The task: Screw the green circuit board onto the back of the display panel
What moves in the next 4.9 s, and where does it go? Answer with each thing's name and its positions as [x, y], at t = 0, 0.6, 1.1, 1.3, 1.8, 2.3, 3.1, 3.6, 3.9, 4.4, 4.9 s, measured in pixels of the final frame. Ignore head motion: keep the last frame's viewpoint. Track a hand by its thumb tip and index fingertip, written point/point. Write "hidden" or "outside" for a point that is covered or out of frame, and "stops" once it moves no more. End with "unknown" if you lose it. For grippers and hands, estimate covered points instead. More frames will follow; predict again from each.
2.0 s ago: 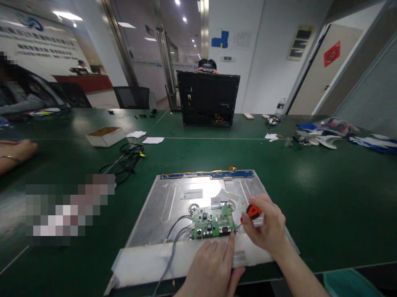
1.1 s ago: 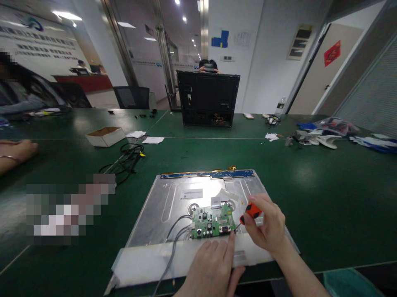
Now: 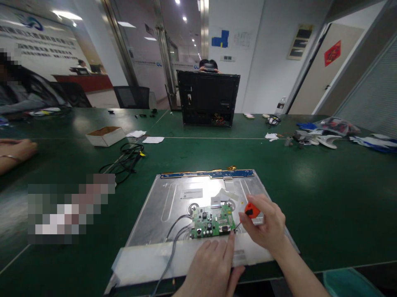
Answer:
right hand: [244, 211]/[244, 198] [246, 210]/[249, 198] [252, 214]/[248, 194] [251, 213]/[248, 195] [246, 212]/[245, 196] [248, 211]/[247, 195] [250, 213]/[246, 194] [245, 209]/[246, 198] [249, 216]/[245, 196] [247, 213]/[247, 197] [251, 216]/[246, 194]

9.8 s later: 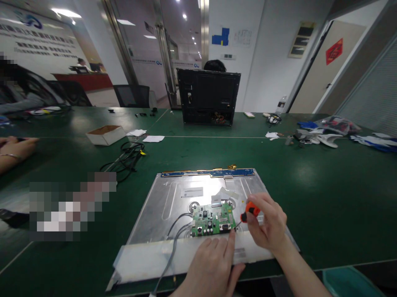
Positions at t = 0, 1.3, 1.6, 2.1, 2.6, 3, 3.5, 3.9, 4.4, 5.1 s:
right hand: [252, 213]/[248, 199] [250, 215]/[246, 195] [252, 214]/[248, 194] [245, 212]/[244, 198] [246, 213]/[242, 199] [242, 210]/[241, 197] [247, 211]/[244, 195] [245, 207]/[246, 197] [249, 211]/[248, 196] [246, 209]/[247, 191]

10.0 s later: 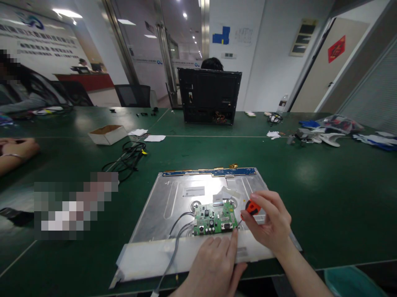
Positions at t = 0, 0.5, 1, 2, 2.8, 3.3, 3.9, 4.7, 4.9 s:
right hand: [247, 209]/[249, 197] [247, 213]/[253, 200] [250, 210]/[252, 191] [244, 208]/[250, 195] [246, 208]/[252, 197] [247, 212]/[255, 199] [253, 215]/[255, 198] [245, 209]/[253, 196] [248, 206]/[250, 193]

